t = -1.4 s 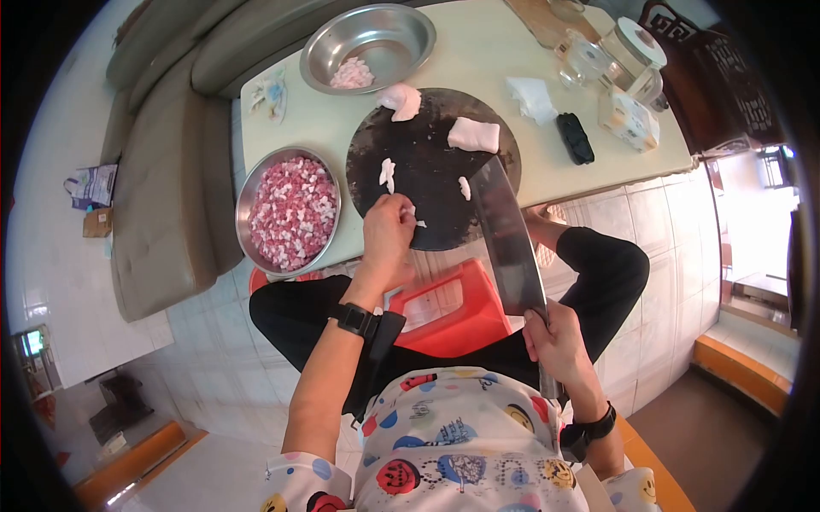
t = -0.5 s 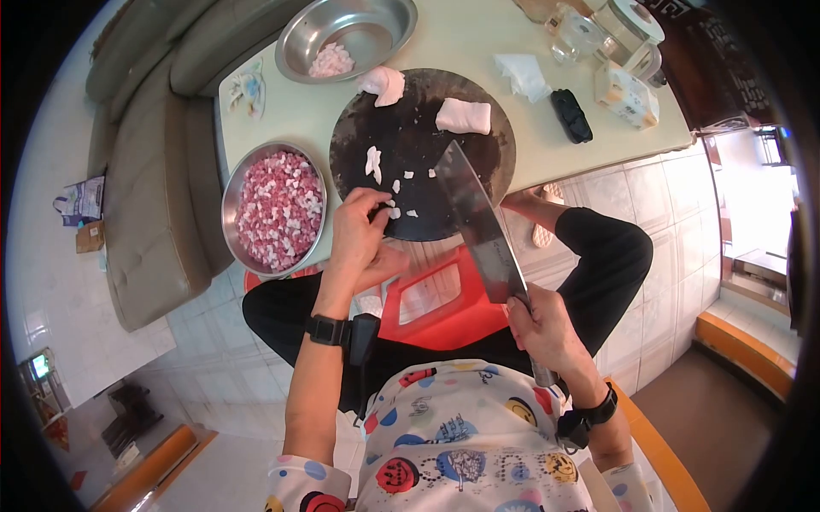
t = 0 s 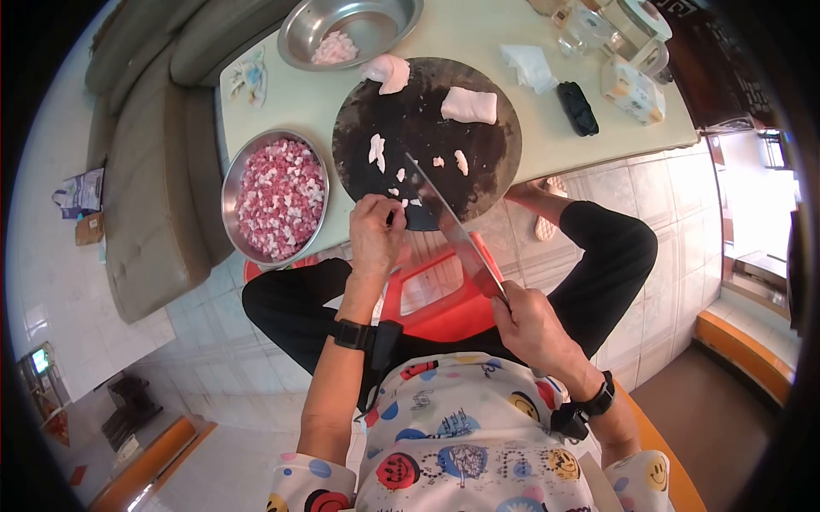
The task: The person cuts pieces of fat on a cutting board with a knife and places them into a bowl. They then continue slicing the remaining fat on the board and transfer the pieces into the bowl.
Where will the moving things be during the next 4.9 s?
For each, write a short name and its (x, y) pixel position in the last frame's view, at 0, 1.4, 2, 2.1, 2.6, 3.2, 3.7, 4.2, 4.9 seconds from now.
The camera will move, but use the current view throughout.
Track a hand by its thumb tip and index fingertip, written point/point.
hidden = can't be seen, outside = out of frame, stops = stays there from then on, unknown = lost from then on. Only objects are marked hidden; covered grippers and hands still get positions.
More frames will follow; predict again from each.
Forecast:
steel cleaver: (461, 237) (448, 247) (473, 242) (465, 246) (461, 245) (452, 248) (449, 247) (449, 246) (495, 238)
small diced fat bits: (402, 202) (403, 202) (402, 205) (401, 205) (396, 202) (398, 200) (399, 199) (398, 190) (410, 179)
left hand: (398, 211)/(397, 204) (402, 212)/(397, 208) (402, 212)/(394, 199) (401, 212)/(396, 201) (393, 214)/(391, 199) (397, 208)/(392, 203) (396, 208)/(391, 205) (401, 209)/(393, 207) (407, 196)/(411, 186)
right hand: (496, 302)/(508, 309) (502, 309)/(503, 299) (513, 302)/(520, 304) (510, 306)/(519, 307) (507, 305)/(516, 307) (503, 305)/(512, 304) (505, 306)/(511, 302) (507, 307)/(508, 297) (529, 302)/(537, 308)

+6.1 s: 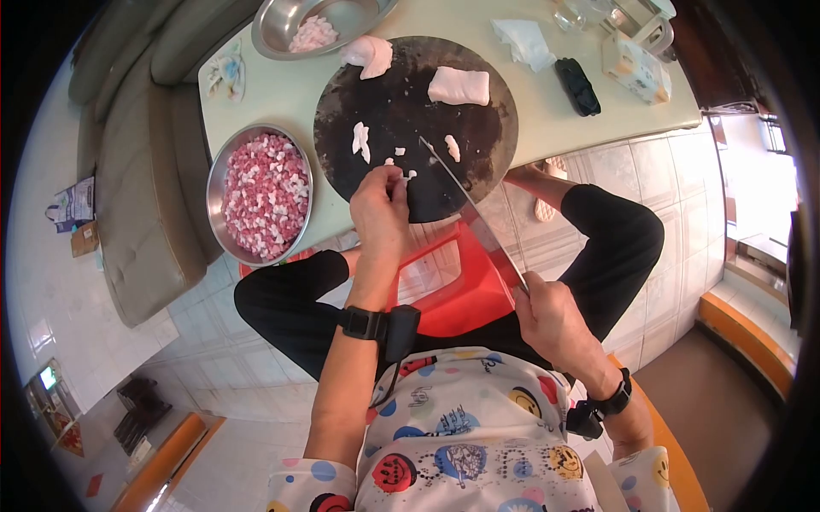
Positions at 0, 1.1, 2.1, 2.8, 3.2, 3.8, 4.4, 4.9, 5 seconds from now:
steel cleaver: (482, 225) (458, 201) (443, 205) (473, 206) (481, 198) (446, 213) (289, 201) (277, 178) (272, 179)
small diced fat bits: (402, 172) (403, 156) (407, 156) (399, 164) (399, 166) (393, 167) (242, 178) hidden hidden
left hand: (399, 182)/(396, 174) (404, 164)/(399, 160) (404, 164)/(400, 154) (392, 186)/(382, 160) (392, 188)/(385, 161) (398, 178)/(392, 156) (259, 181)/(253, 169) (241, 179)/(240, 172) (234, 177)/(234, 170)
right hand: (517, 296)/(528, 299) (504, 268)/(514, 272) (498, 273)/(499, 261) (506, 264)/(513, 268) (517, 265)/(519, 269) (479, 271)/(490, 292) (336, 244)/(346, 258) (314, 216)/(318, 226) (310, 218)/(315, 230)

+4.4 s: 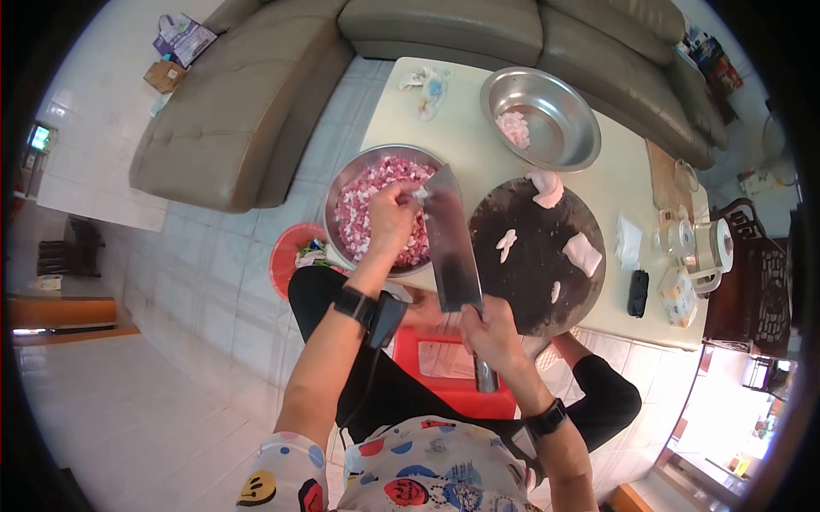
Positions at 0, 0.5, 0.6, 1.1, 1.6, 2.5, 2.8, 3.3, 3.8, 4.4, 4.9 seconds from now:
steel cleaver: (454, 250) (454, 224) (452, 222) (544, 281) (606, 367) (602, 376) (596, 374) (579, 313) (554, 311) (542, 291) (559, 284)
forked strip of white fat: (506, 243) (506, 243) (506, 243) (506, 243) hidden hidden (534, 278) (541, 285) (540, 286) (542, 286) (534, 290)
short strip of white fat: (555, 292) (555, 292) (555, 292) (555, 292) (555, 292) (547, 276) (533, 288) (541, 295) (541, 291) (545, 293) hidden
left hand: (417, 205)/(419, 191) (389, 184)/(393, 178) (394, 181)/(399, 175) (408, 193)/(414, 185) (518, 253)/(523, 242) (542, 281)/(550, 269) (537, 270)/(536, 264) (534, 297)/(541, 283) stops
right hand: (466, 307)/(466, 322) (465, 276)/(461, 285) (463, 275)/(461, 287) (541, 344)/(536, 357) (586, 412)/(577, 427) (583, 417)/(578, 428) (578, 417)/(572, 429) (570, 365)/(570, 372) (556, 368)/(561, 372) (550, 355)/(553, 348) (555, 344)/(559, 344)

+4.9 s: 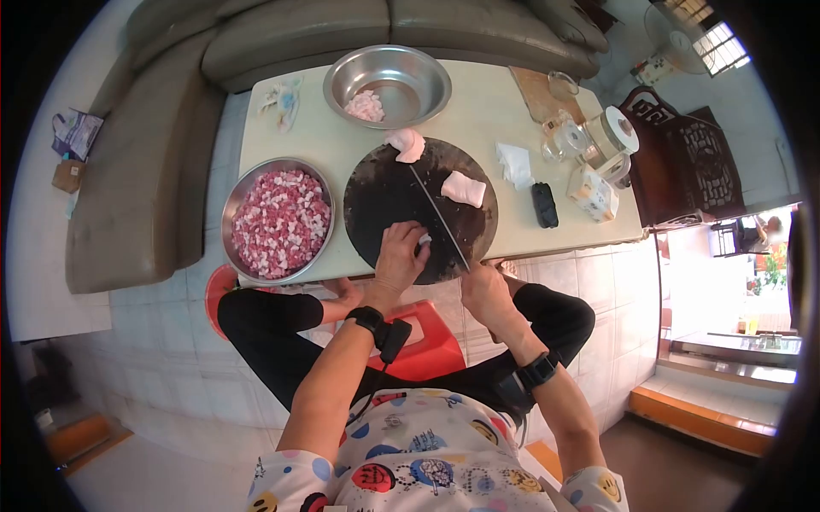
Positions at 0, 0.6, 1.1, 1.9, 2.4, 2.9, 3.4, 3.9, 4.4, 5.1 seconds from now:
steel cleaver: (443, 224) (438, 239) (431, 230) (422, 208) (425, 229) (393, 204) (436, 228) (497, 222) (505, 233) (513, 226)
forked strip of white fat: (424, 239) (419, 243) (422, 234) (415, 234) (413, 234) (413, 233) (434, 222) hidden hidden hidden
left hand: (424, 247)/(425, 235) (419, 249)/(419, 239) (417, 242)/(416, 236) (411, 246)/(410, 234) (409, 245)/(408, 237) (408, 245)/(405, 240) (404, 229)/(402, 218) (444, 241)/(450, 237) (393, 124)/(394, 119) (412, 149)/(406, 138)
right hand: (464, 280)/(469, 279) (458, 288)/(462, 288) (453, 277)/(460, 280) (445, 260)/(450, 260) (449, 280)/(456, 283) (418, 251)/(423, 255) (456, 280)/(458, 277) (502, 269)/(498, 279) (513, 283)/(513, 302) (517, 277)/(515, 291)

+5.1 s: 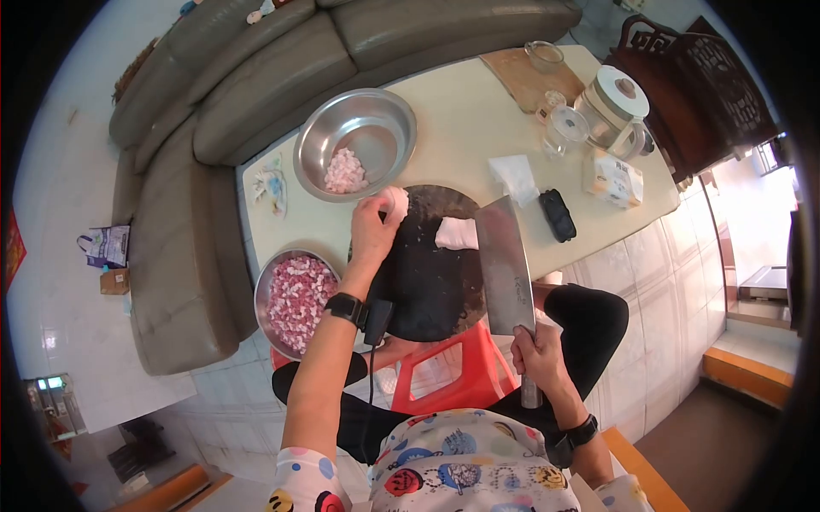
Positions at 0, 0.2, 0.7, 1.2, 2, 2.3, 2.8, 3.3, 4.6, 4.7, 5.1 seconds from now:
steel cleaver: (507, 275) (511, 282) (511, 299) (498, 308) (434, 305) (409, 286) (419, 261) (393, 255) (445, 276) (452, 283) (459, 301)
large piece of fatty pork skin: (395, 202) (395, 201) (390, 244) (383, 235) (389, 278) (394, 262) (401, 255) (391, 253) (385, 288) (387, 287) (400, 282)
left hand: (393, 210)/(383, 201) (404, 215)/(395, 205) (391, 280)/(394, 272) (401, 258)/(385, 241) (389, 277)/(392, 281) (394, 263)/(393, 265) (401, 255)/(399, 257) (390, 246)/(393, 247) (381, 290)/(383, 278) (386, 292)/(385, 274) (392, 286)/(378, 284)
right hand: (517, 331)/(518, 345) (521, 338)/(521, 352) (518, 352)/(519, 365) (508, 362)/(510, 378) (484, 351)/(487, 348) (463, 325)/(463, 318) (465, 306)/(469, 304) (443, 294)/(446, 288) (473, 321)/(478, 316) (479, 332)/(485, 331) (488, 352)/(495, 348)

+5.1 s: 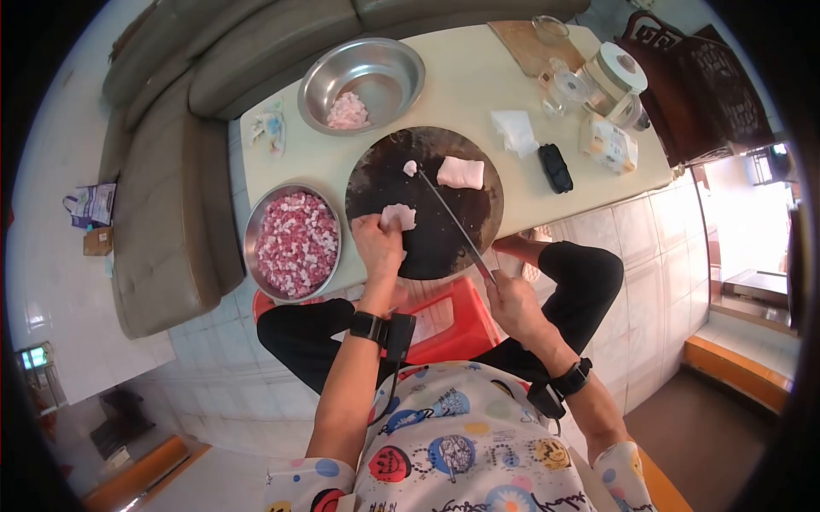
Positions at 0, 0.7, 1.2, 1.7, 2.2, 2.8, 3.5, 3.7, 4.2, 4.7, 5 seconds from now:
steel cleaver: (461, 233) (408, 220) (416, 230) (433, 243) (445, 227) (396, 215) (458, 219) (457, 217) (457, 219) (437, 227) (454, 211)
large piece of fatty pork skin: (398, 219) (408, 215) (408, 211) (409, 235) (412, 236) (420, 227) (390, 215) (391, 210) (215, 304) (256, 336) (262, 347)
left hand: (391, 219)/(377, 217) (419, 214)/(411, 207) (417, 214)/(407, 209) (394, 229)/(388, 222) (402, 231)/(395, 236) (420, 230)/(412, 234) (376, 206)/(377, 194) (372, 200)/(377, 190) (194, 305)/(202, 293) (235, 343)/(238, 336) (224, 343)/(225, 335)
right hand: (489, 286)/(495, 284) (455, 263)/(456, 255) (462, 276)/(461, 268) (481, 284)/(480, 276) (470, 278)/(477, 275) (444, 253)/(446, 250) (482, 261)/(487, 262) (482, 262)/(488, 264) (484, 261)/(479, 260) (455, 281)/(466, 263) (479, 259)/(488, 262)

